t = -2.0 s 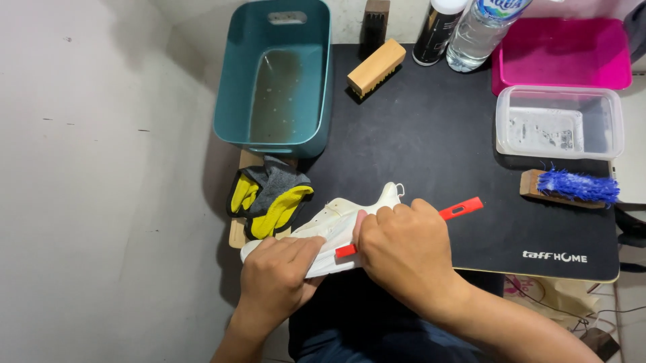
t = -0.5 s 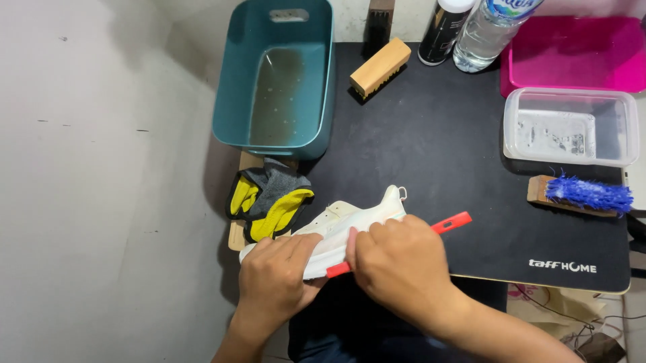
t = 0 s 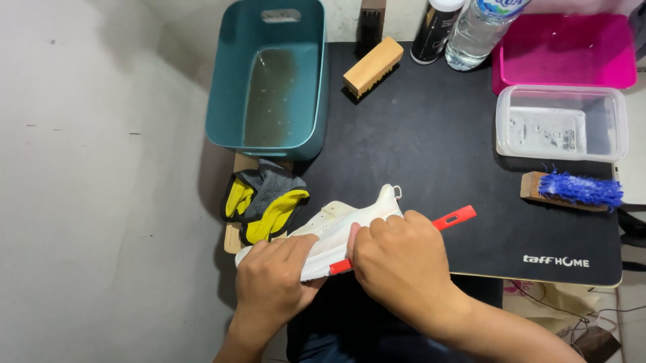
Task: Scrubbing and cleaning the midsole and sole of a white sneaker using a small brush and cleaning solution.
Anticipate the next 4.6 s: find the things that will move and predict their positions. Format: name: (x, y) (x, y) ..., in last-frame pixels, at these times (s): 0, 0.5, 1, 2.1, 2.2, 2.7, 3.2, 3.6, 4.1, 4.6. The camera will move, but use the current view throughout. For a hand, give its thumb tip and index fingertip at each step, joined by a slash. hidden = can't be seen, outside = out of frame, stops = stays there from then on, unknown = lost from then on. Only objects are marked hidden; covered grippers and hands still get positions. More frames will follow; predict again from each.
white sneaker: (327, 238) (332, 239) (341, 235) (328, 236) (331, 237) (343, 237) stops
small red brush: (403, 240) (461, 228) (477, 217) (404, 232) (421, 227) (466, 218) (463, 203) (444, 205) (464, 207) (476, 223)
right hand: (356, 228)/(376, 259) (416, 215)/(445, 245) (446, 200)/(470, 231) (353, 216)/(374, 246) (390, 234)/(392, 242) (422, 205)/(452, 233) (425, 196)/(452, 221) (403, 202)/(433, 226) (428, 198)/(465, 219) (441, 207)/(476, 230)

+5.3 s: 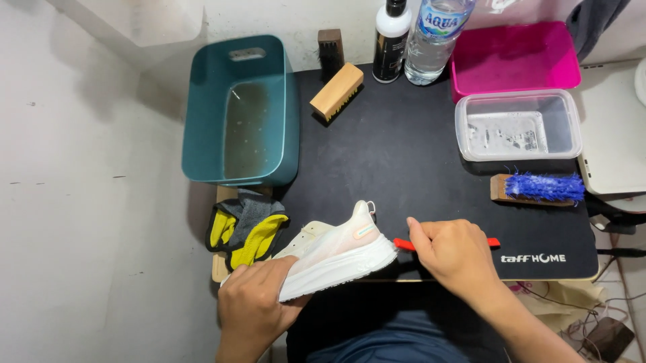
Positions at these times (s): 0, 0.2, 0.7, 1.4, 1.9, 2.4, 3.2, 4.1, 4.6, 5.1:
white sneaker: (315, 257) (313, 257) (314, 257) (313, 255) (311, 259) (318, 263) (345, 273) (359, 226) (353, 215) (359, 220)
small red brush: (446, 243) (440, 242) (440, 246) (434, 239) (428, 254) (452, 243) (410, 229) (432, 203) (433, 198) (433, 197)
grey and yellow cloth: (247, 228) (247, 228) (247, 228) (247, 228) (247, 228) (247, 228) (253, 224) (311, 231) (398, 247) (412, 255)
left hand: (315, 289)/(295, 261) (318, 287)/(296, 262) (316, 286)/(294, 261) (315, 284)/(293, 261) (316, 287)/(290, 262) (285, 299)/(267, 282) (242, 238)/(228, 211) (338, 262)/(332, 239) (442, 284)/(432, 267) (465, 275)/(458, 273)
right hand: (413, 222)/(445, 247) (409, 223)/(441, 247) (410, 231)/(444, 254) (401, 219)/(430, 252) (390, 236)/(418, 269) (448, 233)/(424, 228) (401, 266)/(415, 255) (411, 230)/(420, 224) (412, 220)/(424, 223) (411, 219)/(425, 222)

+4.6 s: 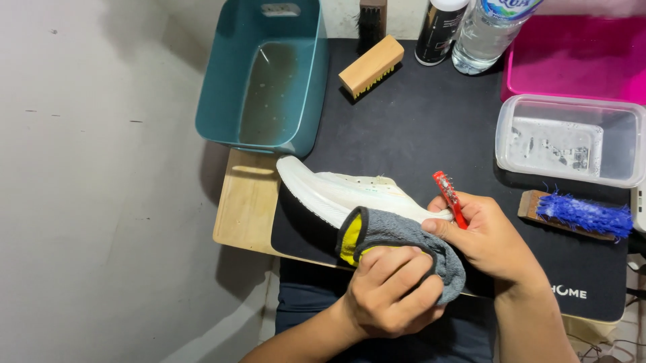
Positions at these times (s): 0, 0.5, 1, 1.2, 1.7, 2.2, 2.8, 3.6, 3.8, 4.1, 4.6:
white sneaker: (361, 205) (366, 210) (359, 206) (362, 201) (355, 215) (358, 231) (381, 232) (358, 211) (358, 209) (354, 201) (369, 231)
small red brush: (452, 204) (453, 202) (441, 207) (443, 205) (440, 206) (450, 240) (424, 327) (581, 151) (578, 149) (576, 152) outside
grey and yellow cloth: (402, 247) (416, 257) (408, 261) (370, 247) (272, 217) (257, 205) (264, 212) stops
left hand: (440, 303)/(433, 281) (468, 295)/(461, 289) (437, 307)/(446, 297) (390, 282)/(403, 281) (244, 224)/(264, 212) (268, 221)/(274, 198) (343, 290)/(333, 234) (306, 241)/(302, 208) (306, 240)/(298, 207) (288, 230)/(287, 213) (332, 259)/(310, 212)
right hand: (423, 222)/(437, 228) (423, 221)/(438, 227) (416, 223)/(424, 231) (413, 224)/(426, 232) (413, 226)/(425, 227) (418, 251)/(428, 264) (399, 328)/(398, 302) (605, 170)/(568, 137) (600, 166)/(571, 132) (592, 163)/(561, 141) (610, 133)/(638, 157)

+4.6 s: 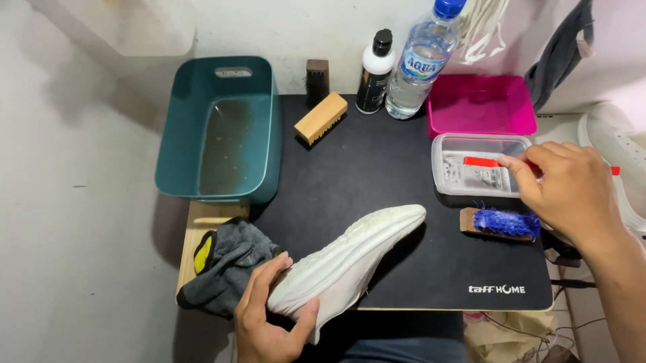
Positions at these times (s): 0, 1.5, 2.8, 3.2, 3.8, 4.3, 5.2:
white sneaker: (343, 264) (315, 302) (335, 302) (336, 309) (337, 301) (337, 296) (350, 308)
small red brush: (540, 166) (390, 210) (416, 211) (412, 220) (439, 218) (427, 234) (431, 213)
left hand: (313, 298)/(286, 255) (294, 341)/(287, 272) (327, 345)/(298, 282) (293, 350)/(296, 290) (303, 343)/(293, 285) (316, 351)/(291, 287) (329, 357)/(312, 293)
right hand: (508, 159)/(530, 174) (357, 203)/(380, 228) (384, 204)/(404, 230) (379, 213)/(399, 235) (420, 204)/(438, 238) (412, 209)/(447, 248) (392, 203)/(415, 231)

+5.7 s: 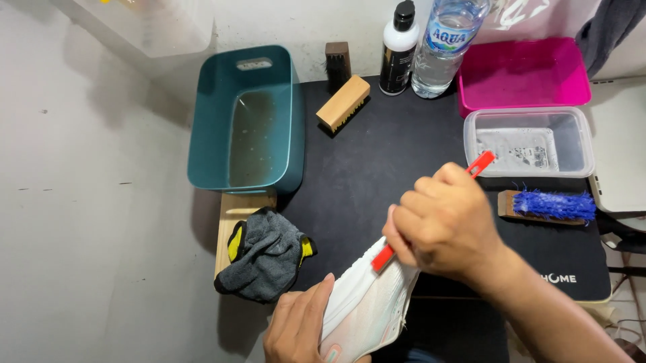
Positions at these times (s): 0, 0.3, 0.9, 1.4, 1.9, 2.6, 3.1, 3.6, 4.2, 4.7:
white sneaker: (369, 300) (370, 298) (367, 297) (356, 303) (348, 295) (350, 299) (354, 301) (356, 305) (355, 309) (357, 298)
small red brush: (433, 212) (445, 195) (452, 194) (420, 212) (418, 209) (420, 207) (422, 206) (416, 217) (400, 233) (429, 194)
left hand: (342, 343)/(330, 279) (343, 341)/(330, 282) (332, 352)/(325, 287) (322, 353)/(312, 291) (320, 346)/(306, 290) (323, 350)/(309, 292) (329, 352)/(314, 291) (330, 347)/(315, 292) (327, 352)/(318, 290) (330, 352)/(319, 289)
right hand: (390, 201)/(421, 228) (400, 187)/(430, 214) (410, 185)/(436, 212) (380, 205)/(409, 231) (379, 201)/(406, 228) (379, 202)/(405, 225) (376, 208)/(400, 226) (371, 217)/(398, 234) (354, 233)/(385, 252) (384, 191)/(412, 217)

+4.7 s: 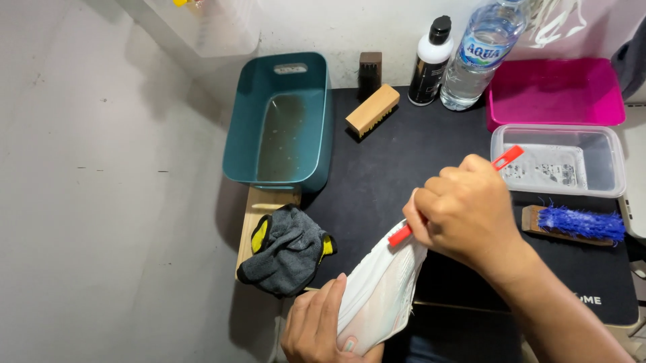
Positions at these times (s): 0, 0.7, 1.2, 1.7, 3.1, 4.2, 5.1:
white sneaker: (381, 289) (383, 287) (383, 289) (384, 281) (373, 283) (363, 281) (366, 291)
small red brush: (455, 197) (440, 199) (435, 203) (449, 187) (454, 193) (456, 191) (457, 201)
left hand: (354, 337)/(344, 279) (358, 329)/(347, 275) (359, 326)/(348, 275) (360, 328)/(346, 275) (342, 333)/(327, 282) (335, 339)/(319, 287) (343, 338)/(328, 284)
right hand: (412, 192)/(437, 217) (398, 198)/(425, 219) (395, 203)/(421, 220) (414, 187)/(435, 208) (430, 186)/(446, 208) (433, 183)/(444, 205) (423, 193)/(443, 221)

